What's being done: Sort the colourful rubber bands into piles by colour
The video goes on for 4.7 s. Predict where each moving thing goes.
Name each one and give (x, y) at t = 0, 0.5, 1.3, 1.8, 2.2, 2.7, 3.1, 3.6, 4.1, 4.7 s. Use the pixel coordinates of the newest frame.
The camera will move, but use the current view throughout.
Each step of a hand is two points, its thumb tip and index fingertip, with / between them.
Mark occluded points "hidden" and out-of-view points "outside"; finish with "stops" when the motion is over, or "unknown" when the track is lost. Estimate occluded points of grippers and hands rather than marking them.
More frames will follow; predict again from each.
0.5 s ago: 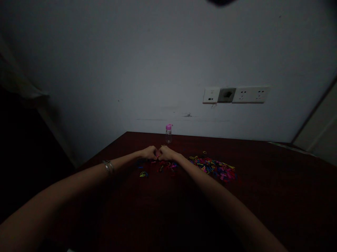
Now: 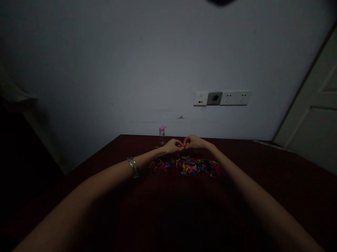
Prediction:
left hand: (182, 151)/(183, 148) (159, 148)/(160, 148) (158, 149)/(160, 149) (177, 149)/(178, 148) (165, 155)/(166, 155) (176, 155)/(177, 155) (143, 154)/(146, 153) (144, 167)/(147, 162) (140, 174)/(145, 172) (174, 158)/(177, 156)
right hand: (186, 149)/(184, 148) (190, 150)/(185, 148) (183, 151)/(178, 152) (207, 144)/(205, 142) (208, 147)/(205, 146) (199, 151)/(195, 151) (167, 158)/(162, 156) (159, 170)/(157, 165) (167, 173)/(162, 173) (187, 156)/(184, 157)

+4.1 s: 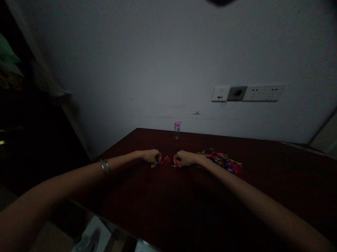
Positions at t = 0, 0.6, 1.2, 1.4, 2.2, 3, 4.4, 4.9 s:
left hand: (155, 164)/(159, 163) (188, 152)/(192, 151) (193, 148)/(195, 147) (185, 146)/(188, 147) (153, 151)/(157, 148) (170, 147)/(172, 148) (154, 169)/(159, 167) (178, 154)/(181, 153)
right hand: (181, 166)/(176, 166) (202, 152)/(199, 152) (202, 151)/(198, 151) (196, 151)/(191, 151) (165, 174)/(163, 167) (181, 165)/(176, 165) (180, 172)/(175, 172) (198, 156)/(193, 156)

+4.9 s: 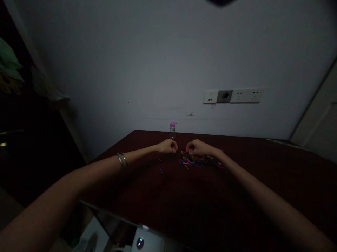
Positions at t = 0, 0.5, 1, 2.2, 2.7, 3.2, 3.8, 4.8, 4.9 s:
left hand: (173, 153)/(176, 151) (164, 157)/(168, 156) (158, 161)/(160, 162) unknown
right hand: (192, 154)/(187, 154) (186, 162)/(182, 160) (163, 171)/(159, 171) (209, 154)/(206, 154) (216, 156)/(214, 157) (218, 153)/(217, 152) (206, 158)/(205, 151) (227, 152)/(222, 151) (227, 152)/(223, 151)

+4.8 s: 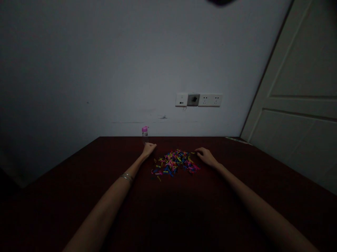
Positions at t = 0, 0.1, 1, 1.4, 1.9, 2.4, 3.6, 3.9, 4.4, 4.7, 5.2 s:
small clear bottle with pink lid: (145, 135) (145, 135) (145, 135) (145, 135) (145, 135) (145, 135) (147, 137) (147, 137) (165, 133) (173, 135) (173, 137)
left hand: (157, 144)/(153, 149) (156, 145)/(153, 150) (160, 154)/(161, 155) (165, 170)/(170, 172) (167, 176)/(171, 177) (162, 180)/(165, 182) (143, 154)/(144, 157) (143, 155)/(144, 157) (143, 156)/(144, 158) (144, 156)/(145, 159) (146, 157)/(146, 160)
right hand: (198, 153)/(194, 152) (198, 153)/(195, 152) (197, 156)/(193, 153) (177, 178)/(176, 177) (176, 178)/(175, 178) (177, 176)/(176, 178) (145, 140)/(153, 131) (144, 140)/(148, 133) (162, 137)/(164, 133) (171, 138)/(173, 134) (169, 141)/(172, 136)

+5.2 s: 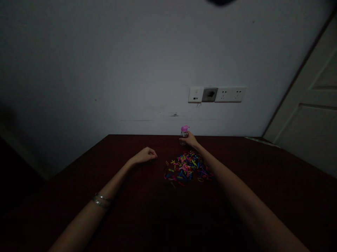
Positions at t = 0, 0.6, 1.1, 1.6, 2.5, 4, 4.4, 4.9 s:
left hand: (156, 157)/(156, 160) (182, 162)/(180, 155) (184, 152)/(187, 150) (172, 143)/(173, 147) (170, 161)/(169, 162) (162, 180)/(165, 182) (175, 192)/(178, 194) (177, 188)/(177, 188)
right hand: (180, 139)/(183, 134) (196, 154)/(194, 147) (198, 153)/(193, 150) (209, 154)/(205, 154) (218, 162)/(213, 157) (225, 161)/(218, 157) (223, 162)/(216, 159) (203, 179)/(197, 174)

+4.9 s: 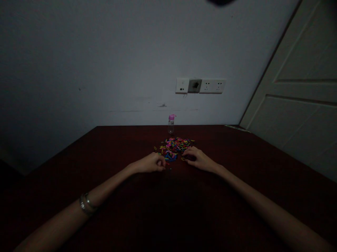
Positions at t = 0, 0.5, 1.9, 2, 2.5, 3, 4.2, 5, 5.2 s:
yellow rubber band: (183, 159) (183, 159) (183, 159) (183, 159) (178, 170) stops
red rubber band: hidden hidden hidden hidden hidden hidden (193, 158) (189, 169) (189, 169)
left hand: (163, 169)/(164, 169) (168, 173)/(166, 172) (155, 155)/(155, 157) (156, 155)/(155, 158) (157, 163)/(159, 163) (160, 163)/(161, 165) (163, 160)/(165, 161) (164, 163)/(166, 161) (163, 163)/(165, 163)
right hand: (187, 161)/(182, 157) (185, 161)/(179, 158) (186, 160)/(178, 151) (185, 160)/(178, 150) (181, 169)/(174, 164) (191, 153)/(187, 151) (196, 159)/(197, 161) (196, 167)/(193, 167) (197, 164)/(194, 165)

